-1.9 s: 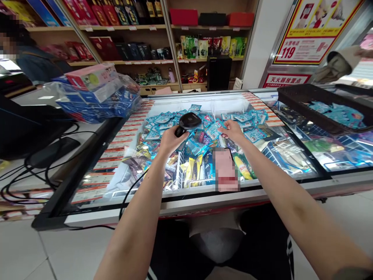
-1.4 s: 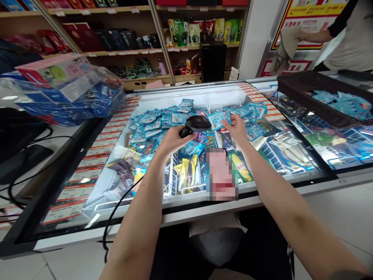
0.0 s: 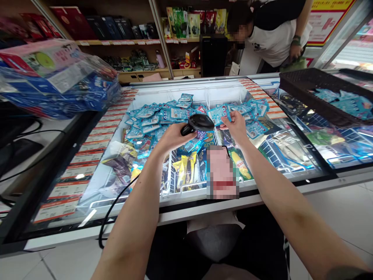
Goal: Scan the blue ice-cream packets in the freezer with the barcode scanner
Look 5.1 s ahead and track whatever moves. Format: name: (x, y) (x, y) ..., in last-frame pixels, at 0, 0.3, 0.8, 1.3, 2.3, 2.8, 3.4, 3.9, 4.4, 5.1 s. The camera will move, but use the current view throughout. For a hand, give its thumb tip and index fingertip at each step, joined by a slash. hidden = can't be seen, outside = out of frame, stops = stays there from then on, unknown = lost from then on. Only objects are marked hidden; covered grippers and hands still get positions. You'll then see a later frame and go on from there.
black corded barcode scanner: (199, 123) (193, 117) (176, 109) (165, 109) (163, 109) (165, 110) (180, 115) (192, 124) (194, 127) (182, 116)
blue ice-cream packet: (219, 115) (228, 113) (243, 115) hidden hidden hidden hidden hidden hidden hidden
blue ice-cream packet: hidden hidden hidden hidden hidden (195, 119) (209, 118) (220, 118) (219, 119) (245, 111)
left hand: (197, 135)/(191, 137) (192, 131)/(187, 132) (178, 124)/(175, 124) (169, 123)/(165, 125) (167, 122)/(164, 125) (168, 123)/(164, 127) (180, 129)/(175, 130) (189, 137)/(184, 137) (190, 139)/(186, 139) (182, 130)/(178, 130)
right hand: (221, 116)/(226, 115) (231, 111)/(237, 107) (241, 114)/(250, 108) (235, 117)/(239, 109) (193, 125)/(188, 117) (197, 122)/(200, 114) (213, 118)/(216, 110) (224, 116)/(227, 110) (223, 117)/(226, 111) (249, 110)/(251, 106)

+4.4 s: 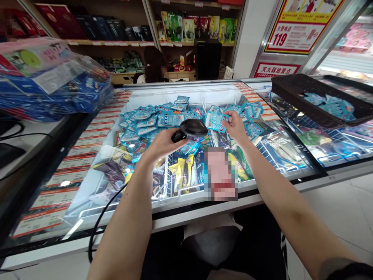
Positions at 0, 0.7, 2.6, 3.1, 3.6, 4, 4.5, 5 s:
black corded barcode scanner: (192, 129) (180, 119) (172, 118) (182, 123) (189, 128) (192, 127) stops
blue ice-cream packet: (216, 121) (241, 114) hidden hidden hidden hidden hidden hidden
blue ice-cream packet: hidden hidden (197, 120) (211, 120) stops
left hand: (189, 141)/(184, 142) (180, 132)/(175, 133) (173, 130)/(169, 132) (182, 136)/(176, 137) (186, 140)/(180, 141) (191, 140)/(184, 140) stops
right hand: (221, 119)/(223, 114) (245, 112)/(247, 109) (195, 126)/(201, 116) (216, 118)/(219, 116) (221, 119)/(226, 118) stops

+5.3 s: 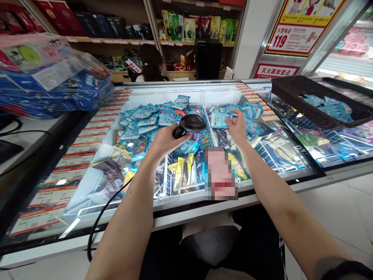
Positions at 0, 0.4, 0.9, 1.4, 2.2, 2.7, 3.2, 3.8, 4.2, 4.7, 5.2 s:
black corded barcode scanner: (191, 124) (186, 121) (172, 115) (171, 114) (175, 116) (178, 117) (189, 123) (193, 126) (192, 125) (175, 115) (174, 115)
blue ice-cream packet: (220, 120) (233, 119) hidden hidden hidden hidden hidden hidden hidden hidden hidden
blue ice-cream packet: hidden hidden hidden (192, 124) (198, 124) (201, 122) (216, 118) (217, 117) (220, 115) (236, 116) hidden
left hand: (191, 137)/(182, 138) (185, 133)/(178, 134) (174, 128)/(169, 130) (174, 128)/(168, 130) (177, 130)/(171, 131) (178, 130)/(172, 131) (188, 135)/(181, 137) (193, 138)/(184, 140) (191, 137)/(183, 137) (177, 128)/(171, 130) (176, 128)/(170, 131)
right hand: (227, 116)/(231, 112) (230, 117)/(236, 112) (213, 120)/(213, 117) (193, 128)/(198, 125) (201, 129)/(200, 116) (203, 127)/(206, 116) (220, 119)/(223, 116) (222, 120)/(224, 116) (226, 116)/(229, 113) (240, 115)/(245, 111) (222, 118)/(221, 114)

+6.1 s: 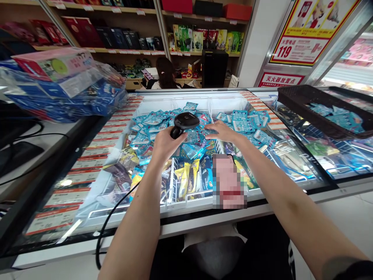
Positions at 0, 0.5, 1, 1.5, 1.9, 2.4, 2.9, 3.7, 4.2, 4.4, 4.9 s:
black corded barcode scanner: (185, 122) (187, 122) (200, 129) (203, 131) (203, 132) (193, 124) (185, 121) stops
blue ice-cream packet: (209, 132) (221, 127) (224, 125) (228, 122) (227, 122) (244, 118) (249, 122) stops
left hand: (187, 134)/(180, 137) (189, 135)/(182, 137) (199, 142)/(191, 143) (202, 144)/(193, 146) (202, 144)/(193, 146) (193, 137)/(186, 138) (187, 133)/(181, 135) (185, 133)/(180, 134) (186, 134)/(181, 136) stops
right hand: (206, 138)/(204, 129) (219, 121)/(224, 121) unknown

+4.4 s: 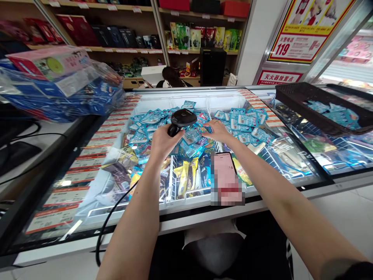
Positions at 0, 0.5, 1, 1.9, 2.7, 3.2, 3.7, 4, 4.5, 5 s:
black corded barcode scanner: (182, 119) (183, 119) (194, 122) (205, 123) (202, 121) (195, 119) (192, 118) (181, 115) (168, 117) (162, 116)
blue ice-cream packet: (205, 130) (203, 125) (223, 118) (225, 117) (237, 116) (252, 117) hidden hidden hidden hidden
left hand: (184, 132)/(178, 135) (185, 132)/(179, 135) (195, 135)/(187, 136) (204, 135)/(196, 135) (201, 134)/(194, 134) (196, 132)/(190, 132) (192, 132)/(186, 132) (183, 130)/(176, 130) (172, 130)/(166, 134) (166, 129)/(160, 134)
right hand: (201, 134)/(204, 128) (208, 131)/(213, 128) (228, 121)/(232, 121) (231, 119)/(234, 120) (248, 113)/(248, 114) (256, 120)/(261, 116) (248, 121)/(247, 118) (231, 124)/(229, 120) (205, 126)/(204, 125) unknown

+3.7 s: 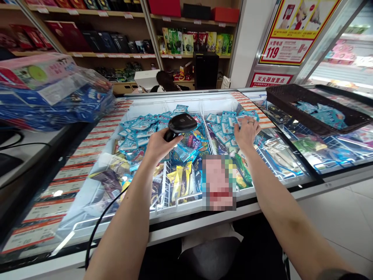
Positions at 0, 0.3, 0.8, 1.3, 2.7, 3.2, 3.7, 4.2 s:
black corded barcode scanner: (181, 124) (169, 122) (156, 124) (150, 124) (174, 129) (182, 134) stops
left hand: (181, 138)/(176, 139) (171, 137)/(166, 137) (160, 137)/(155, 141) (154, 137)/(149, 142) (174, 143)/(169, 144) (180, 147)/(174, 148) stops
right hand: (238, 124)/(238, 121) (222, 128)/(219, 124) (197, 131)/(195, 130) unknown

